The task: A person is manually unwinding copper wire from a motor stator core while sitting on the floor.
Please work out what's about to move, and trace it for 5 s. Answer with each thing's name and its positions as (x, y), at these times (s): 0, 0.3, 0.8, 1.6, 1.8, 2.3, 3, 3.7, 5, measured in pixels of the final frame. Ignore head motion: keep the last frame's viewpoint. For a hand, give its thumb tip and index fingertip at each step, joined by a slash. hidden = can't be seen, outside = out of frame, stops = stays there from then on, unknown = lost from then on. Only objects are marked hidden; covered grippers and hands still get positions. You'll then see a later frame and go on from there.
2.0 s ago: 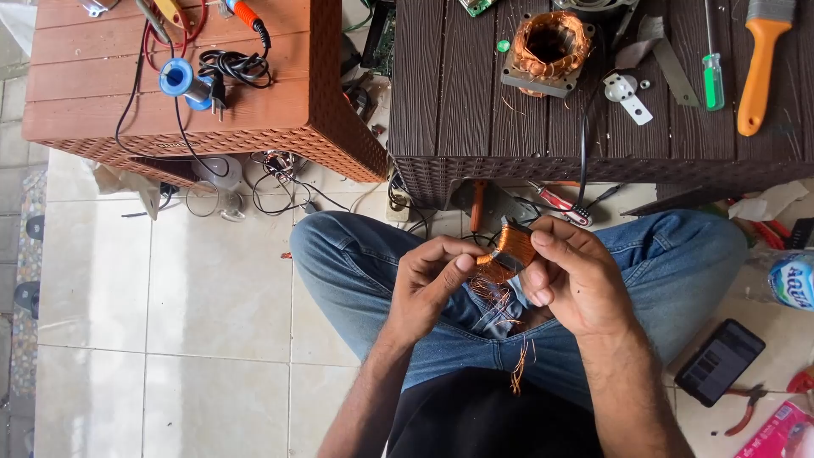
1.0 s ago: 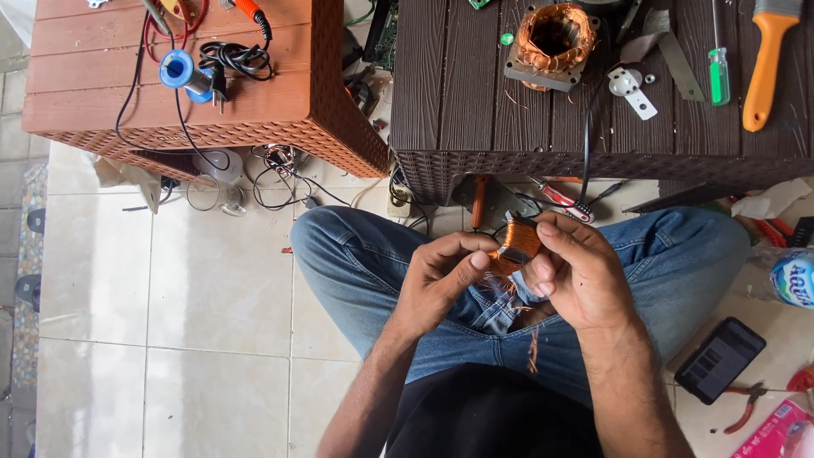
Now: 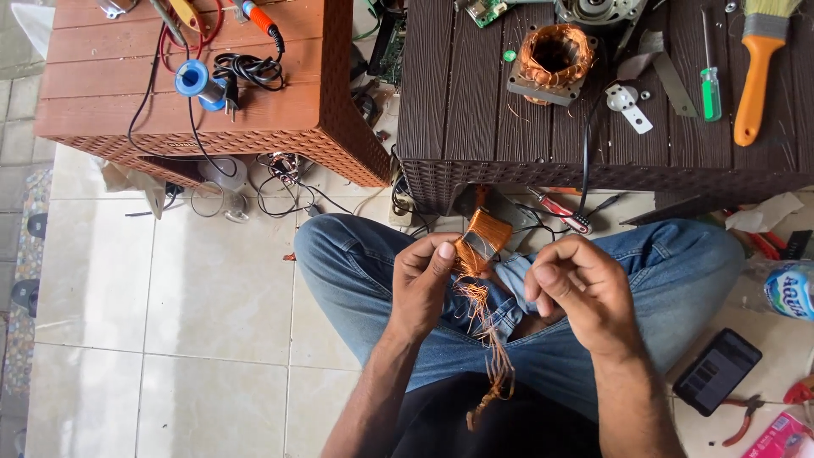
curved copper-wound stator segment: (481, 244) (494, 240) (490, 251) (470, 250) (473, 249) (471, 247) (495, 249) (501, 261) (488, 251)
left hand: (463, 243)/(480, 238) (472, 250)/(483, 241) (459, 252)/(476, 248) (441, 248)/(463, 247) (453, 250)/(467, 245) (455, 252)/(469, 250) (471, 258)/(492, 261) (481, 263)/(493, 265) (477, 274)/(470, 259)
right hand: (539, 269)/(531, 271) (482, 286)/(474, 267) (554, 245)/(549, 249) (566, 290)/(562, 286) (559, 304)/(554, 299) (535, 288)/(522, 275) (506, 256)/(508, 246) (513, 265)/(520, 262) (564, 269)/(564, 250)

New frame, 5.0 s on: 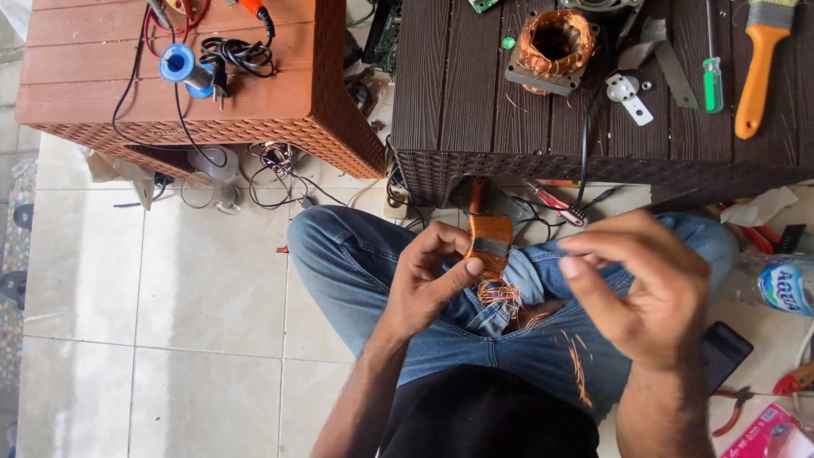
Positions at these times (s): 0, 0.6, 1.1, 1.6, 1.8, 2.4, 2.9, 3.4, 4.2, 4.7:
curved copper-wound stator segment: (490, 246) (502, 245) (503, 247) (507, 278) (512, 320) (465, 303) (519, 295) (481, 238) (511, 242) (522, 244)
left hand: (478, 268)/(471, 254) (499, 279)/(488, 260) (496, 261)/(493, 249) (492, 284)/(498, 274) (493, 333)/(497, 312) (448, 294)/(453, 279) (513, 293)/(520, 280) (469, 260)/(465, 238) (503, 277)/(495, 264) (516, 275)/(519, 267)
right hand: (567, 264)/(568, 245) (514, 270)/(520, 266) (522, 285)/(519, 277) (579, 267)/(558, 277) (550, 231)/(531, 225) (660, 258)/(651, 278) (652, 258)/(638, 268) (613, 341)/(623, 355) (525, 266)/(532, 251) (531, 269)/(539, 260)

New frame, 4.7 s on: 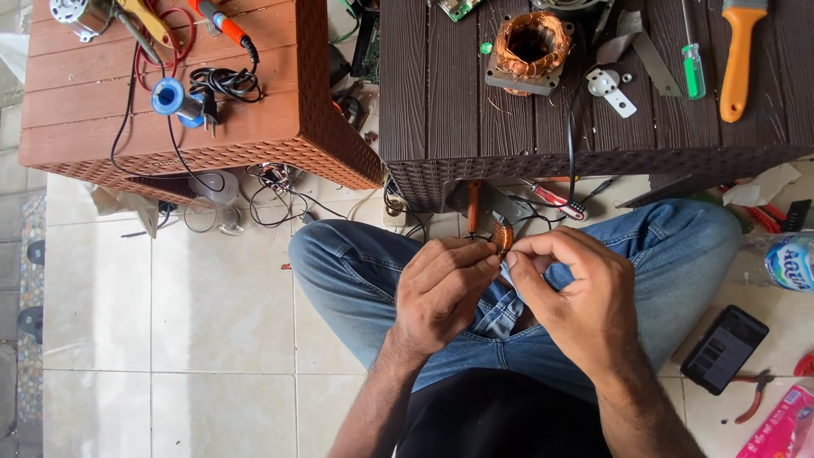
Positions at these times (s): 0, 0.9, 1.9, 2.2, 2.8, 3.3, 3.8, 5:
curved copper-wound stator segment: (500, 243) (488, 260) (476, 286) (472, 286) (489, 286) (491, 293) (471, 279) (498, 314)
left hand: (497, 274)/(498, 266) (484, 264)/(482, 245) (482, 277)/(485, 263) (470, 275)/(474, 260) (477, 285)/(483, 262) (483, 300)/(488, 280) (451, 289)/(455, 265) (488, 291)/(498, 289)
right hand: (512, 266)/(519, 257) (514, 253)/(506, 249) (516, 259)/(523, 271) (511, 280)/(496, 265) (511, 265)/(506, 271) (501, 265)/(499, 269) (523, 248)/(518, 249) (532, 236)/(529, 241)

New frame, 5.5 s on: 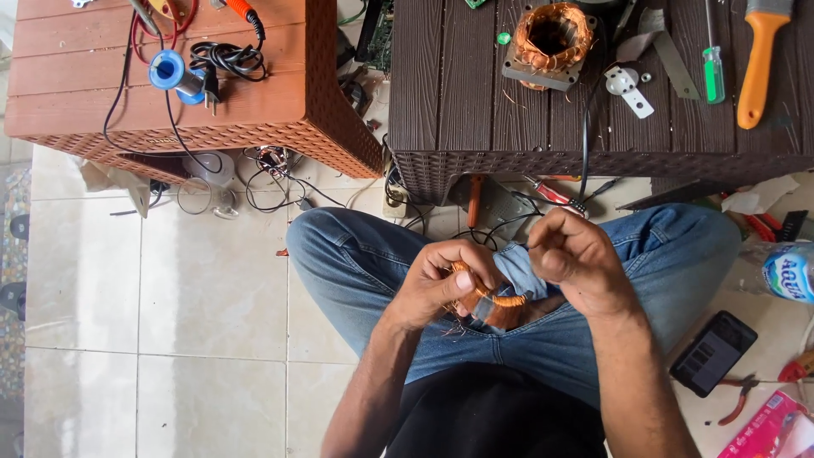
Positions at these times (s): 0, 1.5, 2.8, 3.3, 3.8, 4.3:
curved copper-wound stator segment: (490, 302) (488, 292) (460, 222) (493, 239) (496, 243) (496, 244)
left hand: (471, 279)/(489, 282) (477, 276)/(484, 275) (438, 244)/(433, 222) (470, 261)/(467, 242) (481, 265)/(479, 249) (484, 267)/(485, 251)
right hand: (540, 258)/(529, 242) (690, 187)/(670, 207) (774, 287)/(783, 262) (517, 254)/(527, 237) (507, 255)/(511, 262) (507, 250)/(514, 254)

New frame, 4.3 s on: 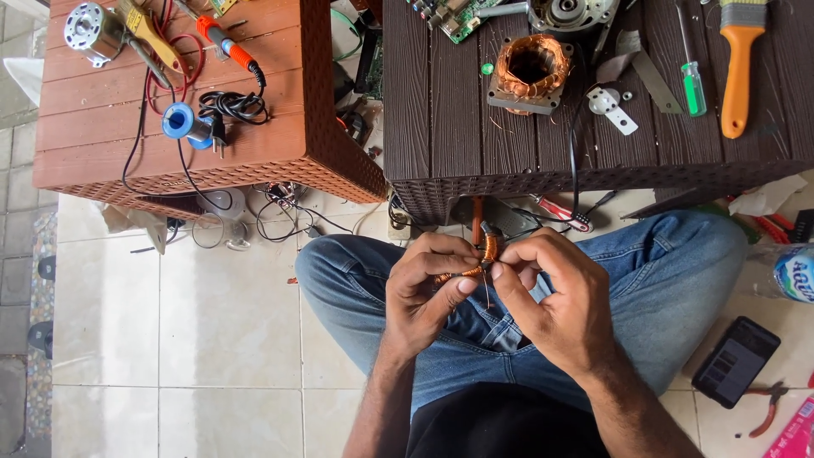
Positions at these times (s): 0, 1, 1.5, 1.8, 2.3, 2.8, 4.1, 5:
curved copper-wound stator segment: (485, 258) (492, 239) (490, 241) (494, 246) (493, 244) (488, 239) (485, 256) (463, 271)
left hand: (474, 282)/(474, 266) (487, 266)/(498, 260) (487, 263)/(495, 260) (490, 268)/(497, 269) (491, 267)/(499, 270) (498, 266)/(493, 274) (476, 280)/(479, 282) (454, 273)/(452, 266)
right hand: (495, 263)/(502, 267) (508, 254)/(513, 264) (508, 251)/(510, 243) (517, 254)/(519, 260) (512, 258)/(515, 250) (502, 251)/(512, 255) (525, 266)/(526, 210) (550, 307)/(540, 296)

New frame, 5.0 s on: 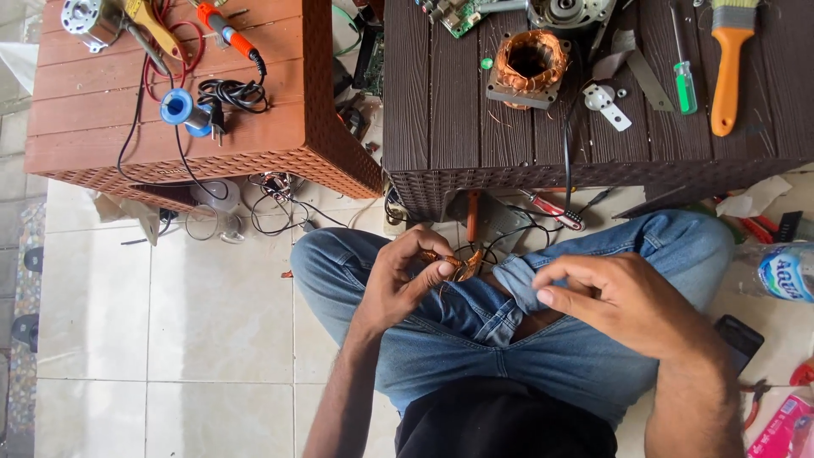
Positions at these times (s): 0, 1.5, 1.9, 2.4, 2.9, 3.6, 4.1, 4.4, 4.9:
curved copper-wound stator segment: (462, 266) (475, 303) (404, 237) (444, 247) (457, 268) (482, 284) (486, 264) (493, 279) (486, 311)
left hand: (453, 268)/(450, 261) (461, 293)/(462, 283) (370, 235)/(377, 224) (417, 240)/(426, 229) (440, 254)/(451, 250) (467, 269)/(478, 266) (484, 272)/(483, 252) (491, 291)/(492, 272) (472, 322)/(478, 298)
right hand: (547, 302)/(538, 292) (533, 228)/(501, 265) (524, 294)/(484, 319) (546, 233)/(516, 217) (584, 254)/(573, 296) (595, 203)/(591, 241) (601, 245)/(593, 280) (621, 221)/(608, 255) (579, 184)/(577, 209)

